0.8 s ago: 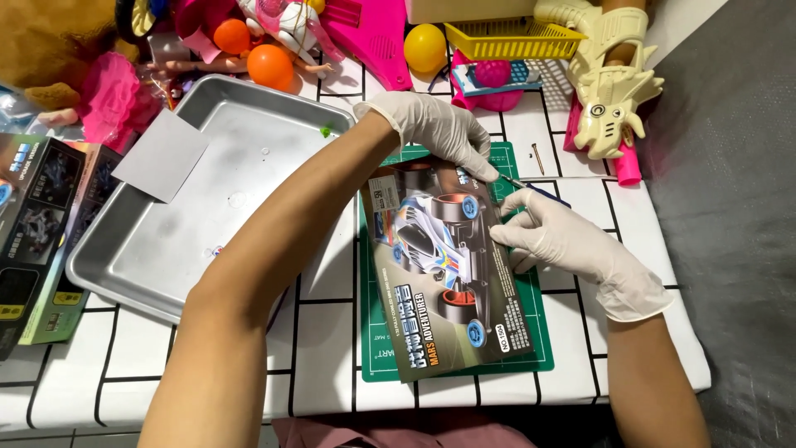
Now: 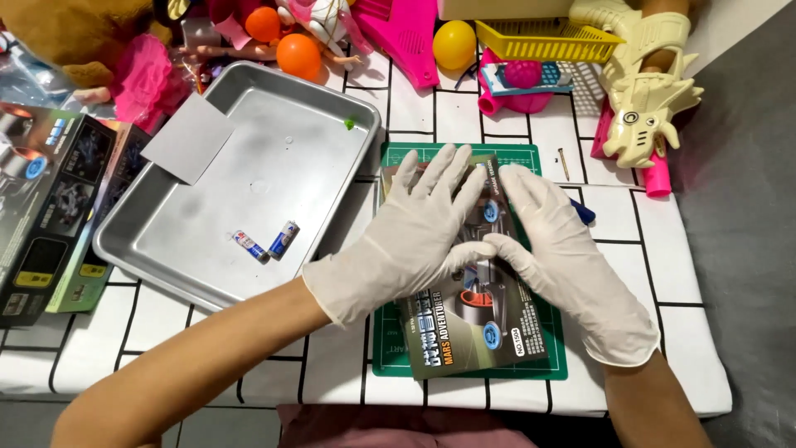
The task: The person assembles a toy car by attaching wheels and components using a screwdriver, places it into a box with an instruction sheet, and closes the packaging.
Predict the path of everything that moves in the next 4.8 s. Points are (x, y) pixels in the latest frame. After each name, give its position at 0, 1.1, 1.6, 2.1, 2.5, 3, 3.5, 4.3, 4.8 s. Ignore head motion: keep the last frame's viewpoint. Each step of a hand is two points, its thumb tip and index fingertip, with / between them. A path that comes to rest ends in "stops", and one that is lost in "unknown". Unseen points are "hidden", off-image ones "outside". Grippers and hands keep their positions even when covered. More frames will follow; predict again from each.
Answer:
Mars Adventurer toy car box: (463, 268) (459, 260) (458, 244) (457, 235) (466, 233) (458, 225) (452, 225) outside hidden
left hand: (496, 252)/(483, 168) (427, 279)/(396, 244) (417, 276)/(390, 240) (409, 256)/(392, 219) (409, 254)/(395, 209) (410, 250)/(396, 216) (406, 246)/(390, 209) outside outside
right hand: (488, 235)/(503, 168) (494, 255)/(499, 226) (496, 271)/(498, 207) (513, 271)/(535, 235) (533, 275)/(545, 238) (537, 276)/(547, 245) (530, 280)/(529, 257) unknown

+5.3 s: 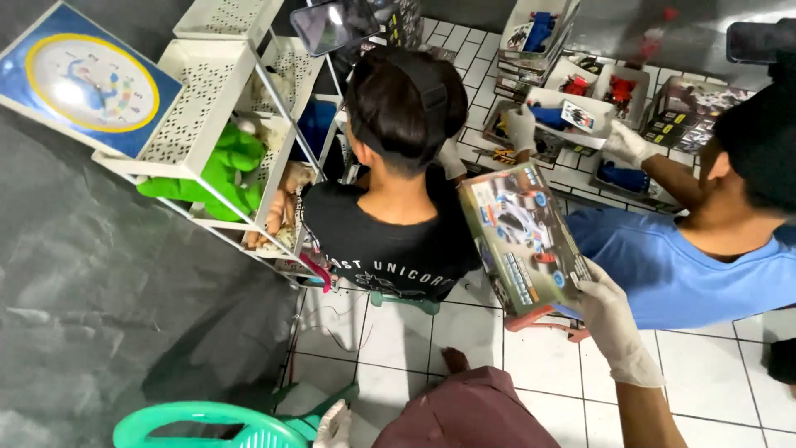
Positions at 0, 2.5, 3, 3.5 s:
Mars Adventurer toy car box: (524, 239) (535, 115) (535, 115) hidden
right hand: (577, 284)/(568, 257) (536, 159)/(553, 163) (504, 276)/(497, 284) (424, 361)/(419, 357)

